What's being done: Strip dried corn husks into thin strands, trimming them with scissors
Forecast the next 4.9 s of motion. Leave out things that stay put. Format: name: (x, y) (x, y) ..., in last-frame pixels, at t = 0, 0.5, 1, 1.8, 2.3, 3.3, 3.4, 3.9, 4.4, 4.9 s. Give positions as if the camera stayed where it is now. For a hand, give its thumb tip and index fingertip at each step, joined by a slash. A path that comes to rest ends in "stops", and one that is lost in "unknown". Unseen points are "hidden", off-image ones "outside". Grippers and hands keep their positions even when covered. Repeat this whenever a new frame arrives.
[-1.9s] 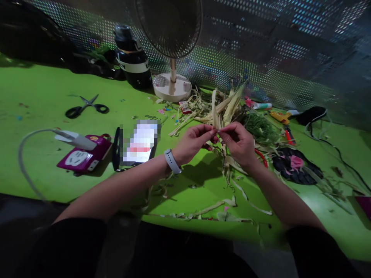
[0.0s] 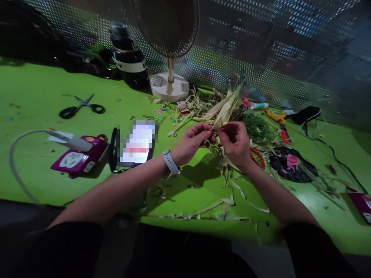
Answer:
left hand: (215, 133)/(214, 132) (216, 133)/(213, 132) (216, 138)/(215, 137) (213, 129)/(214, 120) (217, 133)/(215, 130) (217, 135)/(215, 135) (218, 136)/(216, 136) (218, 137)/(217, 138) (217, 134)/(212, 136) (213, 130)/(210, 133)
right hand: (218, 133)/(222, 129) (217, 135)/(221, 127) (223, 128)/(225, 136) (216, 134)/(217, 136) (220, 131)/(217, 133) (218, 134)/(221, 136) (218, 134)/(220, 137) (217, 133)/(221, 140) (216, 134)/(217, 142) (219, 134)/(219, 135)

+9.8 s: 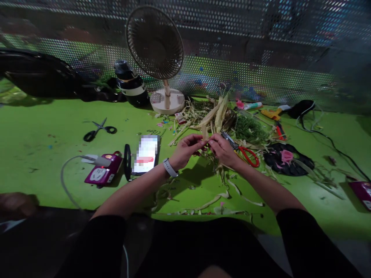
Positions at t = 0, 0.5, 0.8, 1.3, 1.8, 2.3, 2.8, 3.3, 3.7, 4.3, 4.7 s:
twisted corn husk piece: (206, 140) (206, 141) (206, 142) (206, 143) (208, 144) (209, 145) (208, 153) (208, 153) (208, 152) (206, 147) (207, 152)
left hand: (207, 143)/(203, 140) (207, 144)/(203, 141) (207, 143)/(204, 141) (206, 141)/(202, 144) (207, 144)/(205, 141) (207, 145)/(202, 145) (211, 148)/(203, 149) (212, 150)/(209, 149) (210, 148)/(208, 146) (206, 143)/(203, 140) (207, 144)/(204, 142)
right hand: (209, 141)/(210, 146) (208, 141)/(208, 147) (208, 142)/(208, 147) (206, 142)/(206, 147) (206, 140)/(207, 144) (210, 143)/(208, 147) (207, 155)/(201, 144) (204, 156)/(203, 148) (205, 152)/(203, 144) (204, 146)/(204, 147) (209, 145)/(207, 148)

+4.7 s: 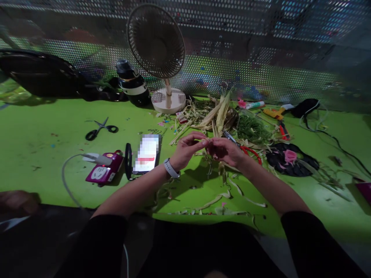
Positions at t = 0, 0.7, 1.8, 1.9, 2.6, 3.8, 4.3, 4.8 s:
twisted corn husk piece: (209, 151) (210, 153) (206, 153) (206, 151) (205, 144) (204, 143) (206, 144) (204, 155)
left hand: (208, 143)/(206, 141) (210, 144)/(208, 141) (212, 157)/(208, 150) (211, 156)/(207, 147) (206, 150)/(206, 140) (204, 146)/(208, 141) (203, 147)/(207, 141) (207, 158)/(208, 154)
right hand: (210, 144)/(208, 147) (209, 144)/(208, 146) (207, 142)/(208, 145) (208, 142)/(208, 145) (209, 145)/(207, 148) (210, 144)/(209, 147) (208, 145)/(208, 148) (209, 152)/(209, 155)

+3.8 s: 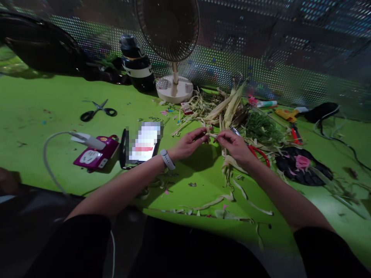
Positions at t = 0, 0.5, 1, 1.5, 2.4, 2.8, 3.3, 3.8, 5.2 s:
twisted corn husk piece: (210, 136) (211, 138) (209, 150) (212, 143) (213, 141) (212, 141) (212, 143) (211, 142) (209, 151)
left hand: (210, 139)/(214, 135) (209, 141)/(213, 135) (212, 153)/(213, 149) (209, 139)/(210, 135) (214, 144)/(213, 137) (212, 141)/(212, 138) (213, 143)/(210, 140) (210, 140)/(207, 138) (213, 144)/(209, 148)
right hand: (216, 138)/(215, 141) (214, 139)/(214, 142) (215, 147)/(214, 151) (215, 143)/(215, 146) (213, 143)/(215, 148) (215, 141)/(215, 148) (216, 142)/(214, 147) (217, 150)/(209, 149) (217, 140)/(217, 137)

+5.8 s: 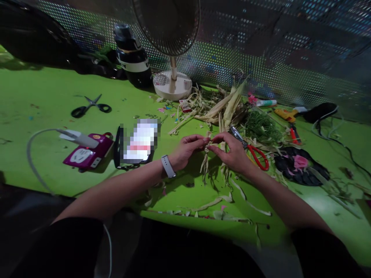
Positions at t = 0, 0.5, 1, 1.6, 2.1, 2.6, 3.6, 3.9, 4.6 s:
twisted corn husk piece: (208, 149) (212, 153) (211, 157) (210, 154) (208, 142) (201, 139) (205, 136) (207, 137) (199, 129)
broad corn husk strip: (233, 164) (233, 164) (233, 164) (233, 164) (233, 164) (233, 164) (253, 138) (240, 163) (240, 163)
left hand: (210, 140)/(207, 141) (218, 148)/(213, 152) (218, 159)/(214, 161) (216, 150)/(213, 151) (210, 140)/(205, 138) (208, 135)/(204, 134) (211, 135)/(206, 133) (212, 134)/(206, 132) (202, 126)/(198, 123)
right hand: (209, 147)/(211, 142) (213, 142)/(217, 147) (210, 146)/(217, 154) (214, 138)/(222, 148) (260, 107)/(254, 119) (266, 141)/(262, 141) (253, 132)/(256, 133) (253, 121)/(259, 126) (217, 115)/(223, 121)

